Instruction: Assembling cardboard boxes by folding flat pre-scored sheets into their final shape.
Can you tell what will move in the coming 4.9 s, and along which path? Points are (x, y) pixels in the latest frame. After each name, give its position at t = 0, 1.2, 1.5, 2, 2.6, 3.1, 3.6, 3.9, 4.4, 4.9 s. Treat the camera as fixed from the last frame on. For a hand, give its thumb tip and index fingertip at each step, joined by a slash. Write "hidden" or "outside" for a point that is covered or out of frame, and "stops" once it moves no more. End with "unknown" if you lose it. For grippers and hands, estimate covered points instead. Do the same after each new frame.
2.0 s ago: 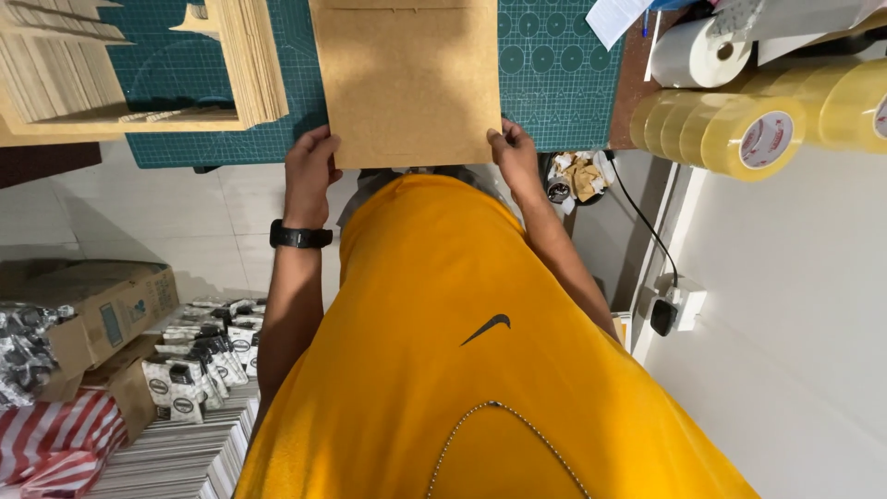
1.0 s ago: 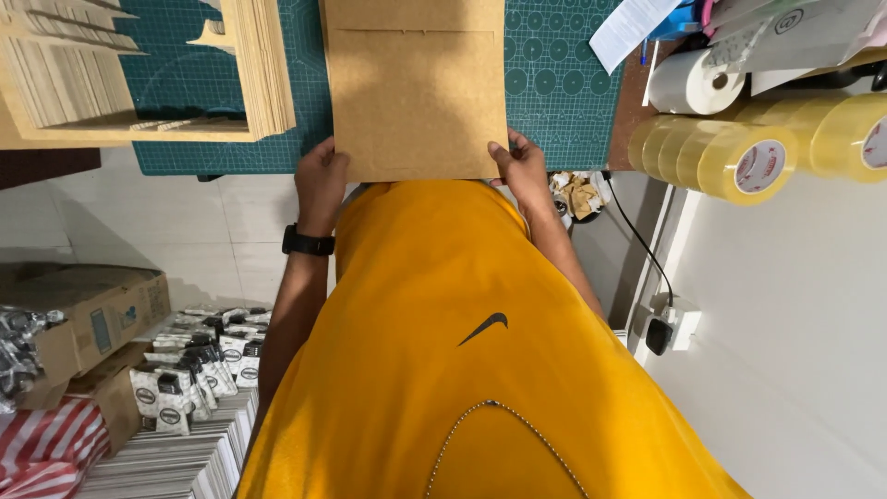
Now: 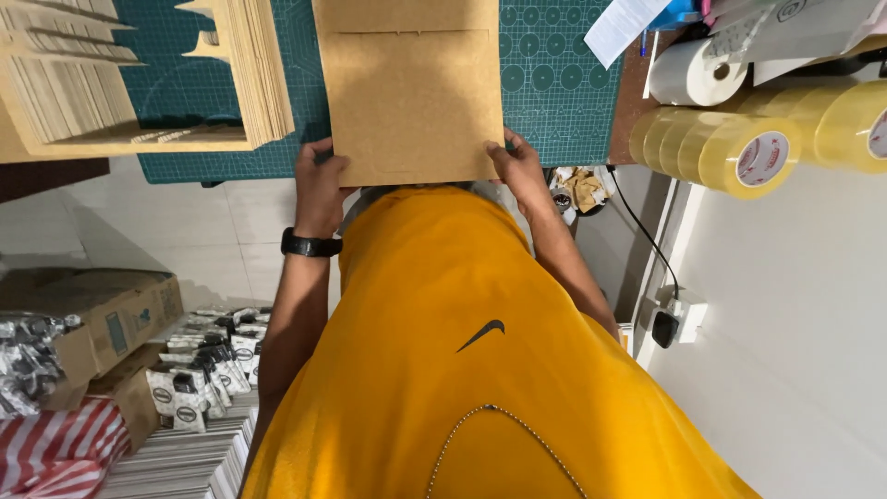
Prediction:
left hand: (345, 160)/(334, 139) (359, 183)/(344, 145) (358, 181)/(342, 146) (368, 190)/(345, 147) (359, 178)/(345, 148) (357, 173)/(348, 148) (355, 170)/(351, 151) (352, 172)/(346, 154) stops
right hand: (485, 143)/(496, 128) (480, 192)/(482, 131) (480, 186)/(482, 137) (473, 189)/(481, 135) (470, 187)/(482, 135) (466, 181)/(482, 135) (465, 178)/(481, 134) (465, 178)/(481, 135) stops

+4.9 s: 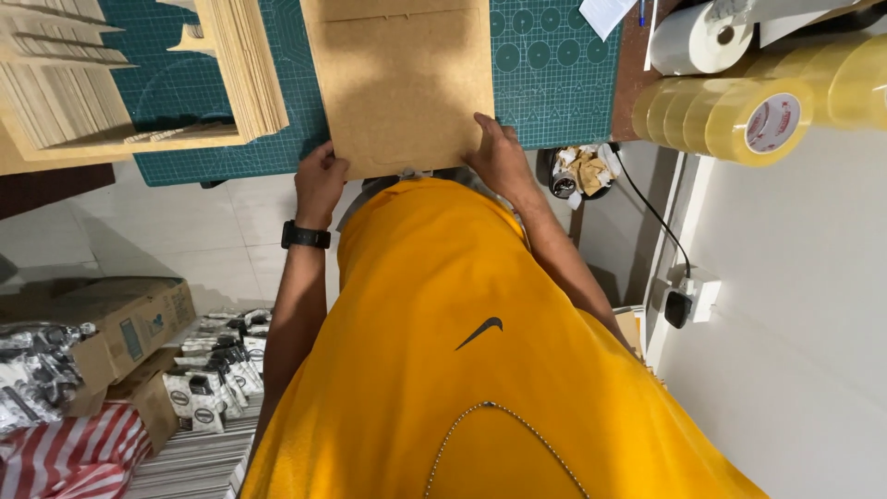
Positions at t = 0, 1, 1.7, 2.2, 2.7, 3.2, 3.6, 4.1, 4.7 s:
brown die-cut cardboard sheets: (403, 73) (406, 66) (398, 46) (397, 36) outside outside (399, 11) outside (410, 74)
left hand: (349, 161)/(335, 142) (331, 133)/(316, 125) (314, 103)/(315, 83) (323, 93)/(286, 69) (318, 2)/outside outside/(316, 16) outside/(325, 30) (298, 17)/outside (305, 96)/(320, 101)
right hand: (465, 158)/(477, 114) (525, 100)/(509, 92) (492, 79)/(503, 41) (483, 60)/(488, 47) outside/(483, 26) outside outside outside (516, 73)/(518, 50)

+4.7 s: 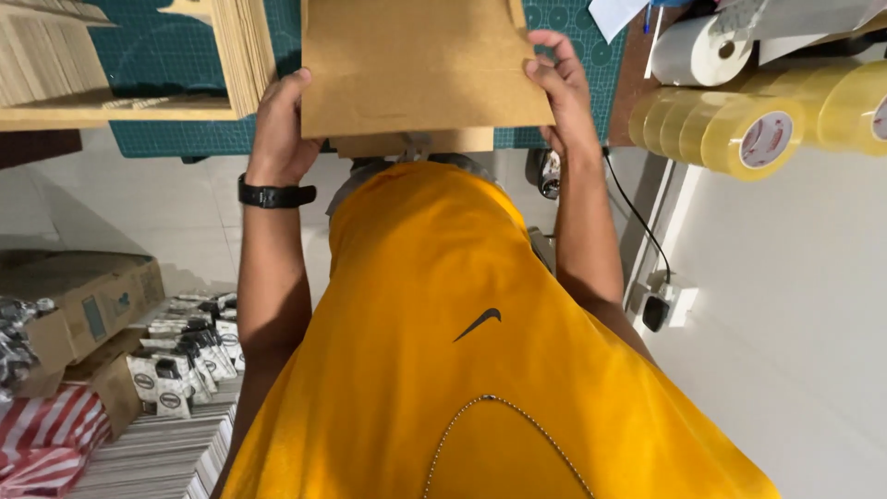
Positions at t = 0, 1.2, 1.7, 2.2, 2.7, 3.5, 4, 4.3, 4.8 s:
brown die-cut cardboard sheets: (420, 58) (411, 90) (409, 90) (417, 102) (425, 98) (418, 94) (410, 73) stops
left hand: (308, 72)/(323, 78) (363, 171)/(333, 117) (350, 139)/(336, 125) (366, 126)/(356, 127) (368, 125)/(357, 135) (355, 134)/(349, 145) (365, 129)/(359, 139) (366, 115)/(348, 123) (365, 137)/(365, 128)
right hand: (528, 67)/(532, 43) (482, 163)/(481, 106) (489, 168)/(483, 113) (375, 77)/(388, 104) (349, 73)/(371, 78) (371, 135)/(387, 136) (365, 124)/(391, 131) (373, 127)/(390, 131) (386, 119)/(391, 119)

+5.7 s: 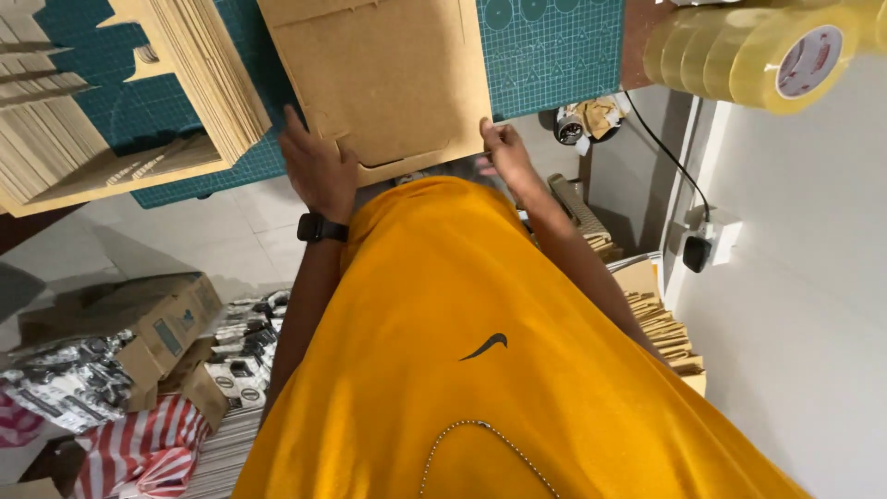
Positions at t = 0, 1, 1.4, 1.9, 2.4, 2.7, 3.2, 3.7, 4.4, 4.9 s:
left hand: (342, 148)/(287, 109) (449, 130)/(441, 34) (441, 121)/(429, 23) (458, 114)/(426, 21) (448, 49)/outside (452, 54)/outside (453, 101)/(406, 1) (450, 99)/outside (437, 86)/outside (445, 88)/outside
right hand: (484, 118)/(486, 135) (474, 128)/(471, 132) (440, 123)/(455, 124) (441, 114)/(442, 107) (451, 69)/(484, 75) (462, 73)/(459, 74) (440, 71)/(451, 93) (433, 76)/(436, 87) (440, 74)/(467, 100) (431, 77)/(431, 91)

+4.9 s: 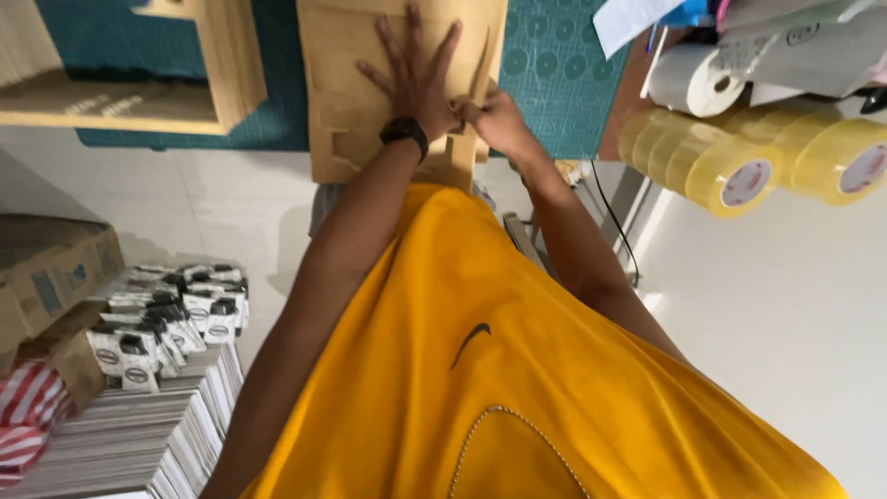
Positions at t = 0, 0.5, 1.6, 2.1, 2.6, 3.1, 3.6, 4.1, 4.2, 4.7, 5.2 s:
brown die-cut cardboard sheets: (399, 76) (405, 77) (410, 77) (413, 78) (412, 85) (420, 90) (420, 82) stops
left hand: (464, 115)/(457, 23) (470, 115)/(463, 26) (448, 92)/(472, 32) (335, 92)/(305, 58) (336, 97)/(325, 88) (361, 112)/(348, 105) (361, 111)/(341, 134) (356, 113)/(336, 141) (352, 113)/(342, 143) (348, 110)/(337, 143) (357, 117)/(353, 142)
right hand: (458, 102)/(454, 115) (480, 95)/(468, 113) (494, 97)/(492, 83) (490, 106)/(491, 99) (489, 107)/(498, 100) (363, 83)/(383, 114) (351, 99)/(383, 109) (374, 96)/(383, 111) (372, 118)/(389, 138) (349, 130)/(383, 142) (370, 128)/(380, 133)

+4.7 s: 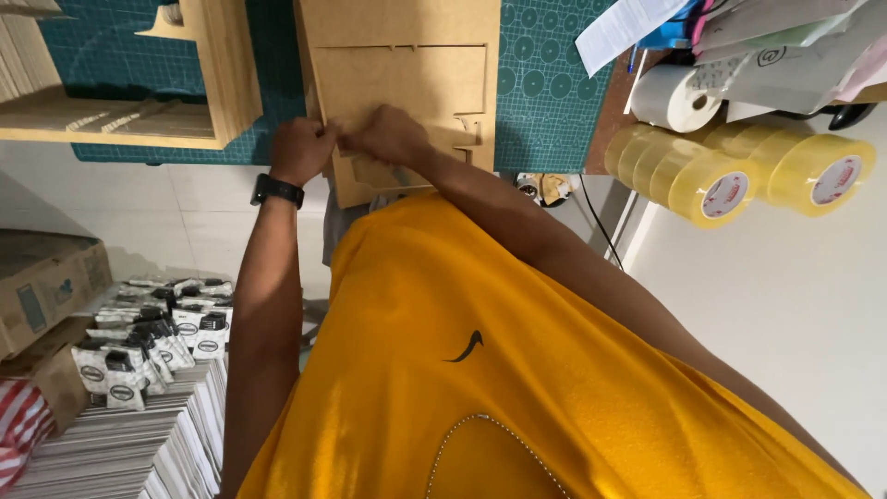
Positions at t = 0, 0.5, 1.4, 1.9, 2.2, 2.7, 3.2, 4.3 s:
brown die-cut cardboard sheets: (405, 93) (403, 92) (401, 87) (407, 97) (413, 104) (420, 111) (424, 115) (426, 124)
tabbed cardboard box blanks: hidden hidden hidden hidden hidden (422, 126) (403, 109) (349, 239)
left hand: (332, 122)/(321, 154) (342, 129)/(337, 154) (342, 136)/(334, 160) (351, 128)/(331, 160) (357, 123)/(349, 146) (281, 157)/(320, 166) (396, 169)/(385, 174) (343, 285)/(347, 310)
right hand: (331, 141)/(365, 154) (354, 140)/(364, 145) (350, 150)/(365, 150) (346, 151)/(366, 152) (380, 135)/(396, 160) (435, 212)/(426, 186) (430, 190)/(426, 166) (430, 155)/(444, 155)

